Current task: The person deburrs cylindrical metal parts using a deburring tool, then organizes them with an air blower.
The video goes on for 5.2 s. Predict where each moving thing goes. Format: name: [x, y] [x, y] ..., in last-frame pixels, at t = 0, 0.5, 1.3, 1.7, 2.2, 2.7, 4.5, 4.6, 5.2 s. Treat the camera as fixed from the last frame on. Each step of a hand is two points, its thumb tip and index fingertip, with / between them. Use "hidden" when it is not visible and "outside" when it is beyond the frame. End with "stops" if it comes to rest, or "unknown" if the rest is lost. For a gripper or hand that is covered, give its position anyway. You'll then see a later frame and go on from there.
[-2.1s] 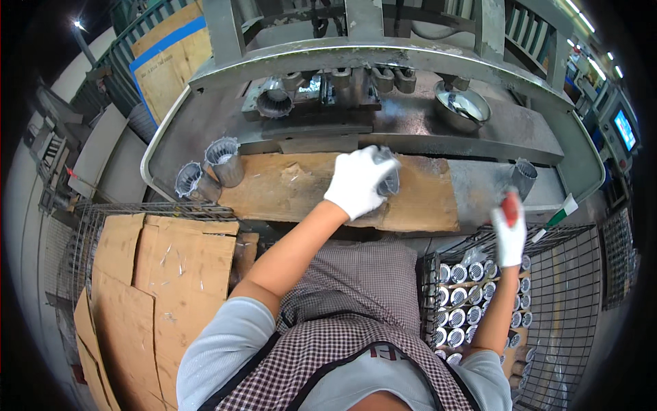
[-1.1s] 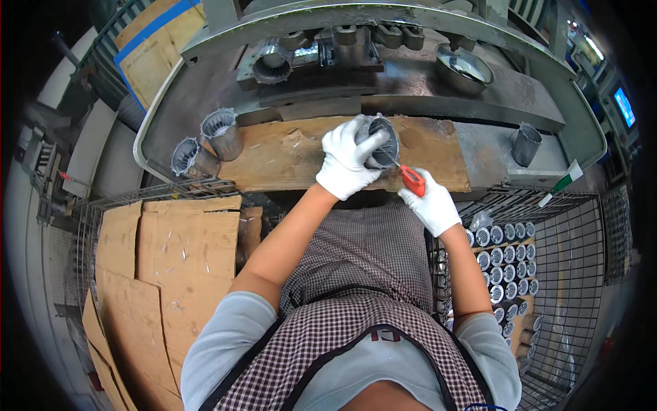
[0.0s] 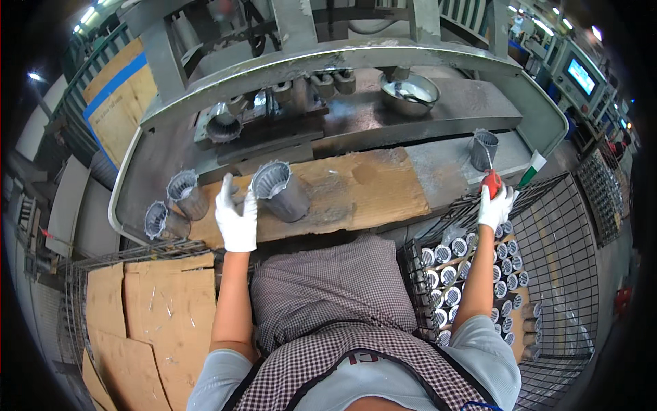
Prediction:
finned cylindrical metal part: [280, 191] [289, 195] [290, 196] [290, 197] [290, 196] [279, 192] [501, 385] [500, 385] [494, 382]
small dark-handled brush: [413, 99] [413, 99] [413, 94] [398, 95] [331, 53] [404, 91] hidden hidden hidden
left hand: [251, 194]/[227, 175] [301, 172]/[291, 168] [302, 172]/[292, 169] [305, 171]/[294, 167] [306, 168]/[294, 157] [283, 214]/[266, 197] [433, 176]/[429, 162] stops
right hand: [483, 186]/[503, 182] [454, 171]/[459, 181] [427, 101]/[431, 99] [410, 113]/[414, 105] [344, 62]/[351, 61] [415, 92]/[425, 85] [499, 379]/[506, 394] [499, 380]/[506, 394] [482, 371]/[481, 374]

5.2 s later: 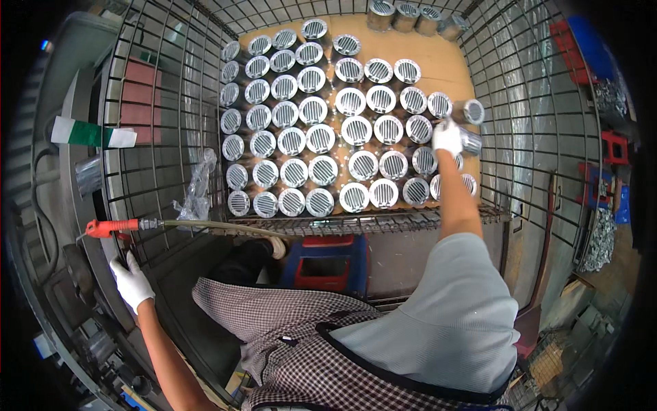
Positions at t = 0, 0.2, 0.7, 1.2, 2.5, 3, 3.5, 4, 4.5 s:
red air blow gun: [108, 227] [108, 227] [108, 227] [108, 227] [112, 138] [198, 362] [207, 368] [223, 373] [224, 379]
left hand: [127, 254]/[119, 257] [129, 249]/[121, 253] [136, 277]/[120, 273] [194, 399]/[192, 398] [188, 382]/[171, 374] stops
right hand: [441, 123]/[447, 122] [386, 150]/[393, 144] [159, 290]/[153, 282] [120, 249]/[121, 236] [119, 145]/[121, 100] [215, 364]/[206, 347] [222, 371]/[216, 358] [239, 382]/[235, 367] [242, 388]/[236, 373]

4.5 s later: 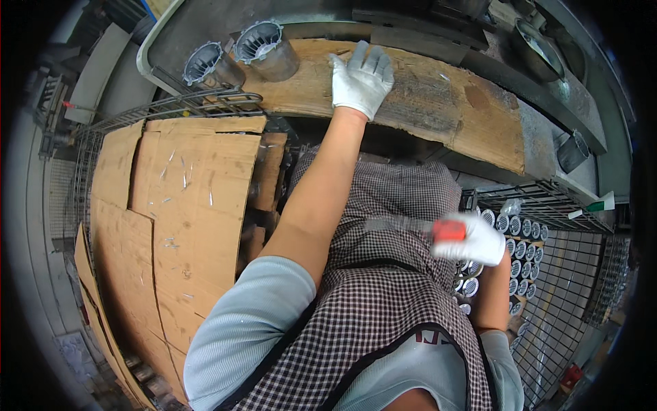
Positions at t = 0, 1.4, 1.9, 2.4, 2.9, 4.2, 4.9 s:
red air blow gun: [449, 231] [580, 193] stops
left hand: [327, 55]/[363, 42] [332, 54]/[364, 46] [327, 56]/[359, 47] [318, 57]/[348, 47] [324, 55]/[355, 46] [324, 56]/[355, 46] [329, 56]/[364, 46]
right hand: [434, 254]/[434, 236] [552, 157]/[557, 154] [552, 153]/[552, 155] [547, 149]/[544, 159] unknown

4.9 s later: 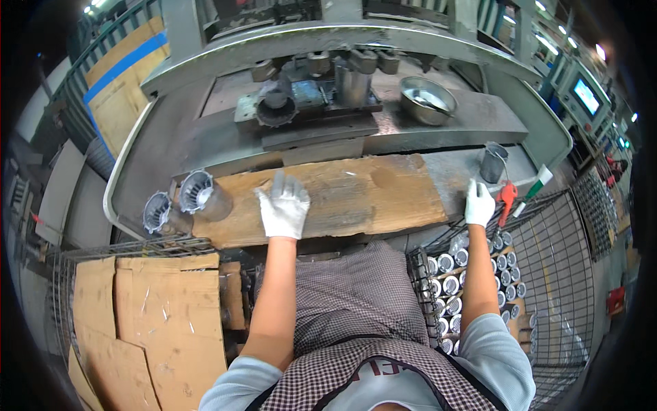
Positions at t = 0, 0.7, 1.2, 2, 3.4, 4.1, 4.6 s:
red air blow gun: [507, 196] [507, 196] [507, 196] [507, 196] [507, 196] [504, 198] [430, 230]
finned cylindrical metal part: [353, 84] [352, 84] [326, 193] [329, 198] [329, 198] [329, 198] [353, 196]
finned cylindrical metal part: [276, 105] [276, 105] [248, 104] [317, 91] stops
finned cylindrical metal part: [205, 196] [205, 196] [205, 196] [205, 196] [240, 108] stops
left hand: [253, 189]/[279, 172] [264, 189]/[291, 176] [280, 108]/[263, 115] [289, 98]/[271, 90] [266, 119]/[247, 126] [303, 175]/[279, 155] [358, 212]/[356, 176]
right hand: [472, 182]/[474, 186] [350, 78]/[359, 77] [327, 204]/[328, 197] [321, 113]/[338, 110] [479, 178]/[479, 182] [509, 187]/[525, 188] [414, 235]/[421, 219]

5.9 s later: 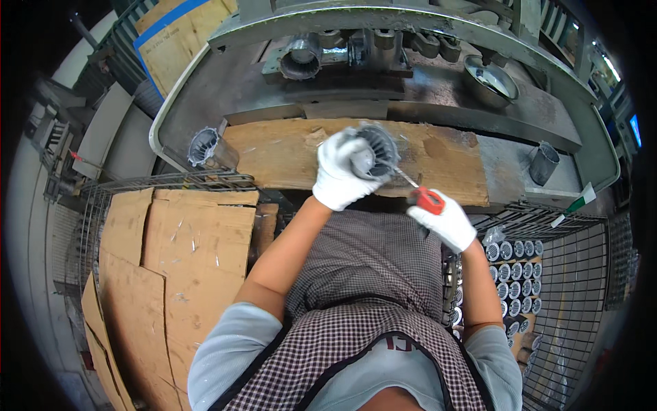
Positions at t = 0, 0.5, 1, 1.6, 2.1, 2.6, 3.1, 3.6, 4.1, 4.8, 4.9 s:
red air blow gun: [428, 200] [545, 192] [545, 202] stops
finned cylindrical metal part: [372, 152] [353, 150] [353, 150] [353, 150] [353, 150] [353, 150] [337, 144] [403, 172] [479, 295] [495, 381] [494, 384]
small dark-handled brush: [492, 87] [492, 87] [492, 87] [492, 87] [478, 66] [451, 19] [497, 84] stops
left hand: [384, 175]/[363, 141] [318, 148]/[288, 126] [370, 122]/[358, 97] [374, 137]/[362, 116] [377, 141]/[364, 124] [381, 138]/[369, 108] [335, 165]/[315, 136] [401, 213]/[385, 186] [477, 272]/[490, 216] [509, 187]/[501, 172] [508, 186]/[500, 172]
right hand: [415, 211]/[418, 201] [537, 183]/[551, 186] [514, 175]/[515, 185] [519, 155]/[522, 160] [486, 76]/[489, 73] [469, 31]/[473, 33] [508, 90]/[511, 91] [479, 185]/[479, 177] [496, 319]/[488, 293] [496, 377]/[496, 396] [496, 379]/[496, 399]

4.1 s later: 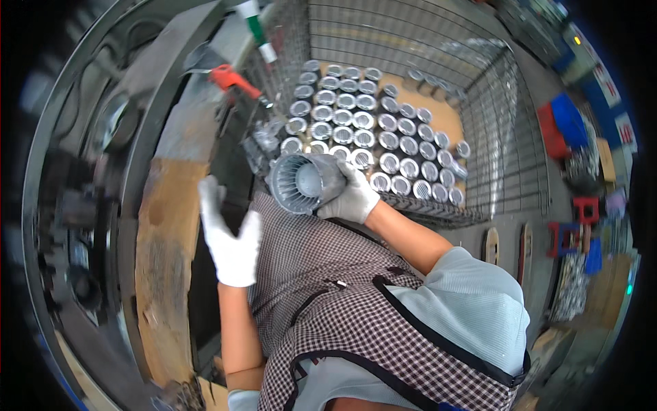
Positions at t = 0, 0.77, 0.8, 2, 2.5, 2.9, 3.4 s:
finned cylindrical metal part: [308, 183] [446, 128] [449, 128] hidden hidden hidden hidden
finned cylindrical metal part: [166, 402] [166, 402] [166, 402] [166, 402] [166, 402] [166, 410] [142, 353]
left hand: [256, 211]/[203, 184] [212, 118]/[196, 125] [210, 119]/[195, 127] [236, 109]/[224, 111] [156, 260]/[154, 261] [146, 385]/[147, 401] [149, 325]/[128, 328]
right hand: [345, 159]/[312, 168] [440, 129]/[464, 127] [443, 128]/[467, 126] [270, 118]/[272, 105] [205, 115]/[214, 108] [201, 111]/[209, 102] [197, 113]/[203, 102]

